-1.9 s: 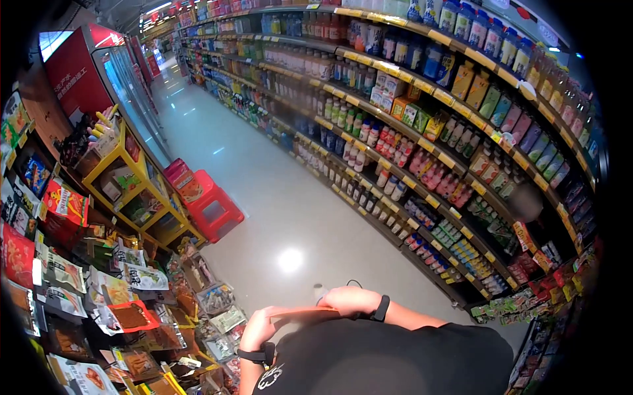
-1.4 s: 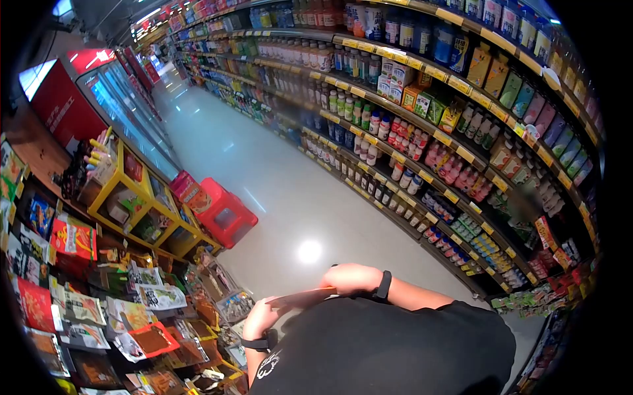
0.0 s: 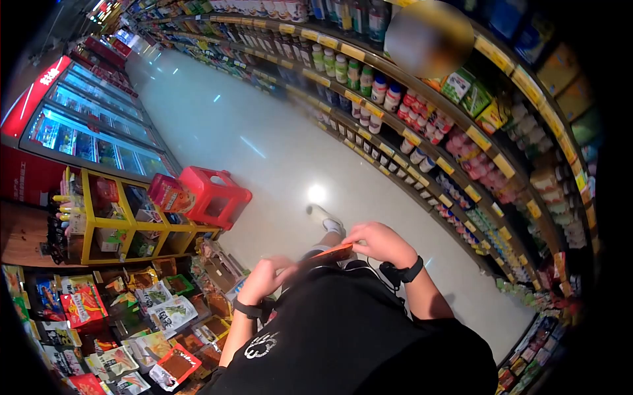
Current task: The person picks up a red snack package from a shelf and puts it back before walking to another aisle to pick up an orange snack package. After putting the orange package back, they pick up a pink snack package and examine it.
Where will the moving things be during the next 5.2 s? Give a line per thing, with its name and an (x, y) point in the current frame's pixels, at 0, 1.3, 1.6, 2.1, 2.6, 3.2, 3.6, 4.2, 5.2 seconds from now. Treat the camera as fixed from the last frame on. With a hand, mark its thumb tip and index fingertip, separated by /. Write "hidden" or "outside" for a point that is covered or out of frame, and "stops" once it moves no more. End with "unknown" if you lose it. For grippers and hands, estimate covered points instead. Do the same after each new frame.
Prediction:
orange snack pouch: (324, 257) (233, 142) (213, 121) (207, 103) (181, 132) (155, 160) (160, 167) (160, 176) (195, 196)
orange snack pouch: (324, 257) (233, 142) (213, 121) (207, 103) (181, 132) (155, 160) (160, 167) (160, 174) (160, 179)
left hand: (295, 266)/(294, 264) (216, 155)/(218, 154) (205, 140)/(205, 139) (195, 116)/(197, 116) (181, 146)/(183, 146) (160, 167)/(161, 168) (162, 174)/(164, 174) (162, 179)/(165, 181) (196, 188)/(201, 189)
right hand: (353, 244)/(346, 241) (243, 118)/(243, 118) (220, 99)/(220, 99) (215, 83)/(214, 86) (180, 113)/(181, 116) (150, 144)/(151, 146) (155, 155)/(156, 157) (157, 165)/(158, 169) (155, 172)/(159, 173)

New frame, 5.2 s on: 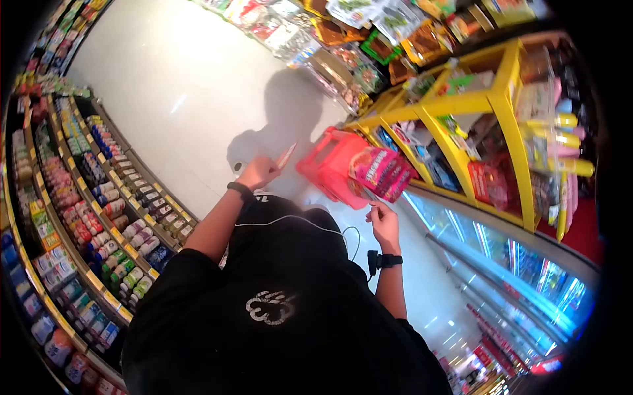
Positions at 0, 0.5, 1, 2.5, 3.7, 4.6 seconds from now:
orange snack pouch: (285, 158) (185, 169) (155, 158) (81, 58) outside hidden
left hand: (280, 169)/(275, 169) (173, 190)/(175, 186) (123, 189)/(123, 182) (70, 79)/(73, 80) (82, 10)/(84, 12) unknown
right hand: (372, 205)/(369, 202) (241, 143)/(235, 129) (164, 145)/(154, 131) (81, 44)/(84, 45) outside unknown

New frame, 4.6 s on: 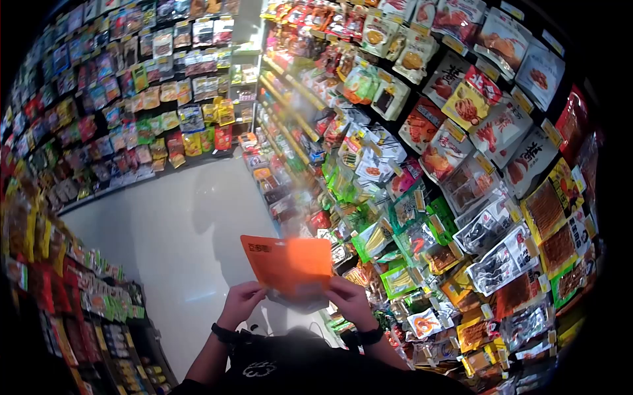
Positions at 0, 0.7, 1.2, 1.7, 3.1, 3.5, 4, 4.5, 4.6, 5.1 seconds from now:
orange snack pouch: (292, 270) (335, 182) (381, 168) (401, 155) (420, 126) stops
left hand: (264, 290)/(268, 288) (309, 183)/(313, 181) (353, 166)/(356, 163) (369, 146)/(374, 141) (366, 141)/(371, 138) (355, 157)/(353, 163) (321, 190)/(336, 203) (268, 203)/(270, 210) (265, 200)/(263, 205) (184, 237)/(190, 250)
right hand: (325, 292)/(323, 283) (343, 219)/(344, 202) (388, 195)/(392, 185) (405, 169)/(413, 163) (388, 163)/(392, 163) (372, 137)/(357, 144) (349, 150)/(339, 158) (276, 185)/(298, 188) (263, 192)/(295, 199) (204, 242)/(227, 252)

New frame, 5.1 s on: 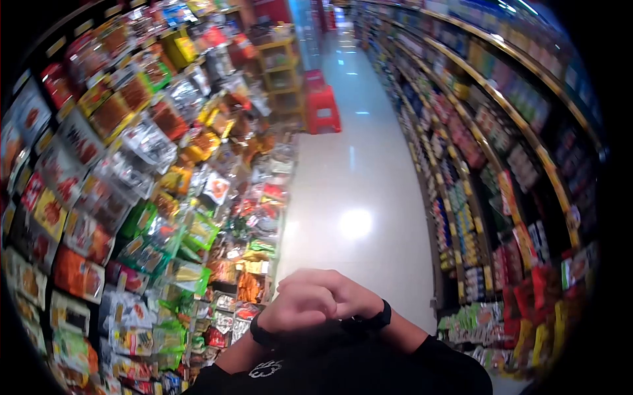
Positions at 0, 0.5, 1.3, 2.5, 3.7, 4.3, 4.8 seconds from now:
left hand: (324, 316)/(328, 312) (393, 248)/(393, 256) (405, 130)/(409, 147) (452, 128)/(453, 129) (365, 70)/(361, 69) (367, 57)/(362, 57) (359, 52)/(354, 52)
right hand: (307, 310)/(286, 283) (383, 240)/(376, 206) (403, 150)/(399, 139) (476, 173)/(476, 177) (370, 70)/(369, 73) (370, 61)/(369, 62) (361, 54)/(361, 55)

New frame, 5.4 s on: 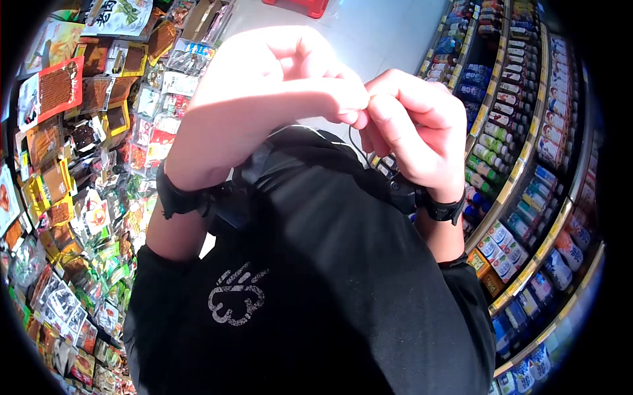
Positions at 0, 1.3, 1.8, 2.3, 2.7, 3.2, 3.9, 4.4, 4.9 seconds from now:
left hand: (351, 96)/(301, 84) outside outside outside unknown
right hand: (369, 105)/(357, 116) outside outside outside unknown

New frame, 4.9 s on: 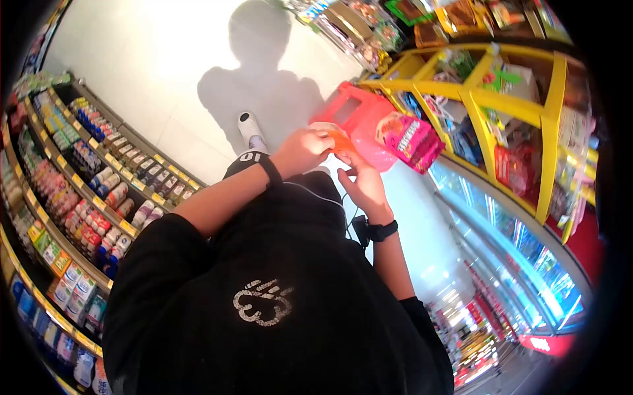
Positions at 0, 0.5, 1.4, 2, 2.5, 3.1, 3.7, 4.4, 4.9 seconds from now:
orange snack pouch: (335, 141) (257, 106) (215, 27) (182, 18) (121, 22) (100, 29) outside hidden hidden
left hand: (328, 150)/(330, 146) (216, 116)/(217, 113) (178, 22)/(170, 31) (130, 18)/(124, 27) (75, 40)/(72, 50) (61, 47)/(61, 52) unknown
right hand: (341, 169)/(344, 149) (234, 124)/(230, 107) (209, 6)/(200, 4) outside/(166, 1) (103, 9)/(106, 10) (84, 13)/(88, 14) unknown

